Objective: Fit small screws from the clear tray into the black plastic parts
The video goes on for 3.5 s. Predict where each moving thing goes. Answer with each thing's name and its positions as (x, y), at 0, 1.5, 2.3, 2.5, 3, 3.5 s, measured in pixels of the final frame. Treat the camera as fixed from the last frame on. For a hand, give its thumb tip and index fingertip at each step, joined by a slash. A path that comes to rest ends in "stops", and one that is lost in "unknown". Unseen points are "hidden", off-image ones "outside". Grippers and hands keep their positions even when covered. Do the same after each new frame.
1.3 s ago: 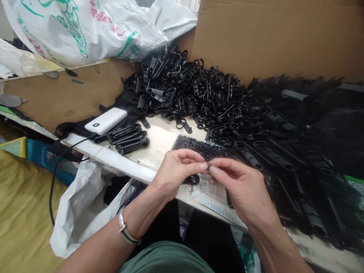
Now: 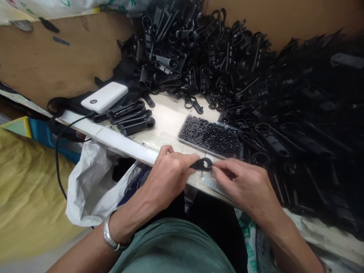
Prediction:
left hand: (190, 169)/(197, 168) (185, 168)/(193, 172) (188, 167)/(192, 176) (188, 167)/(195, 174) (187, 168)/(194, 172) (192, 168)/(195, 177)
right hand: (218, 168)/(213, 170) (206, 168)/(203, 172) (207, 169)/(201, 168) (208, 164)/(205, 168) (216, 174)/(211, 180) (221, 174)/(211, 181)

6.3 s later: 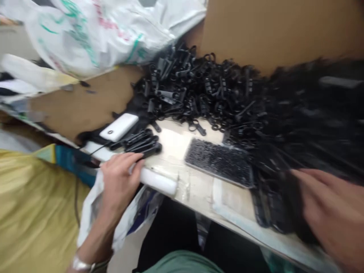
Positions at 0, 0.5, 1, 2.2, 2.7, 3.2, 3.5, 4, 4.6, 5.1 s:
black plastic part with ring end: hidden hidden (202, 184) (204, 187) (211, 188) (213, 188) (213, 187) (203, 186) stops
left hand: (139, 161)/(142, 158) (147, 154)/(147, 155) (196, 192)/(198, 190) (196, 182)/(199, 181) (206, 181)/(207, 189) (207, 181)/(210, 192) (207, 181)/(212, 190) (202, 159)/(203, 167) (198, 150)/(200, 157) (220, 161)/(212, 157)

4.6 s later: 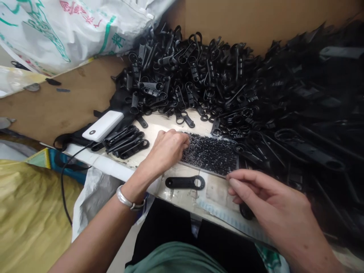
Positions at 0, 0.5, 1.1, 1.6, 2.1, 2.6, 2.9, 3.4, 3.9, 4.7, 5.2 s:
black plastic part with ring end: (185, 183) (185, 183) (185, 183) (185, 183) (189, 187) (188, 186) (188, 187) (187, 187) (185, 183) (190, 182) (193, 191)
small dark screw: hidden hidden (205, 167) (205, 168) (200, 187) hidden hidden hidden hidden hidden hidden
left hand: (184, 145)/(186, 152) (198, 157)/(192, 153) (209, 169)/(201, 165) (207, 169)/(205, 166) (181, 190)/(188, 187) (183, 191)/(184, 189) (181, 191)/(186, 185) (180, 191)/(186, 192) (179, 192)/(190, 193) (180, 188)/(189, 190) (185, 196)/(193, 192)
right hand: (232, 180)/(229, 176) (208, 164)/(210, 160) (208, 168)/(210, 166) (208, 167)/(207, 166) (205, 188)/(202, 192) (200, 191)/(200, 197) (198, 193)/(199, 201) (199, 188)/(199, 195) (196, 186)/(197, 198) (201, 186)/(203, 196) (201, 194)/(209, 178)

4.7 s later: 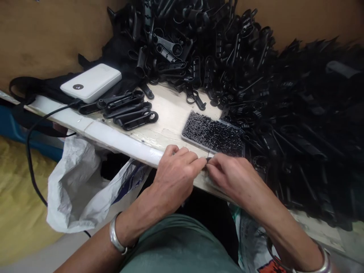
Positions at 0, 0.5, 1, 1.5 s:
black plastic part with ring end: (208, 161) (215, 170) (225, 174) (228, 170)
left hand: (194, 167)/(202, 168) (202, 174)/(210, 171) (217, 177)/(224, 177) (219, 177)/(227, 174)
right hand: (212, 165)/(214, 175) (224, 171)/(222, 159) (228, 165)/(227, 154) (229, 167)/(226, 151)

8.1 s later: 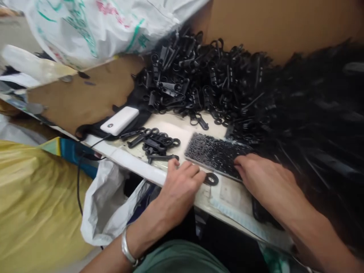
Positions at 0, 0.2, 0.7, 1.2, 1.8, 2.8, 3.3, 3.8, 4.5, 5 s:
left hand: (198, 181)/(205, 182) (198, 182)/(209, 178) (201, 186)/(204, 180) (202, 186)/(205, 179) (201, 186)/(204, 181) (201, 185)/(205, 180) (203, 185)/(206, 183) (203, 186)/(206, 184) (201, 187)/(205, 181) (197, 156)/(199, 164)

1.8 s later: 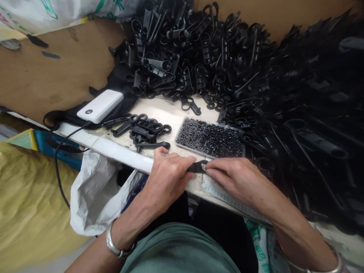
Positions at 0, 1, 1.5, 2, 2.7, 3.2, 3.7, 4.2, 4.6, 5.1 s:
left hand: (191, 172)/(194, 167) (192, 171)/(195, 166) (193, 170)/(197, 169) (194, 172)/(196, 169) (191, 172)/(195, 167) (187, 141)/(189, 150) (203, 140)/(203, 151) (203, 141)/(204, 151) (197, 136)/(199, 145) (191, 135)/(191, 144)
right hand: (210, 169)/(207, 176) (211, 171)/(206, 174) (209, 169)/(209, 178) (208, 168)/(207, 178) (222, 165)/(214, 165) (221, 150)/(222, 155) (226, 146)/(226, 152) (231, 145)/(226, 148) (229, 146)/(226, 150) (224, 147)/(224, 152)

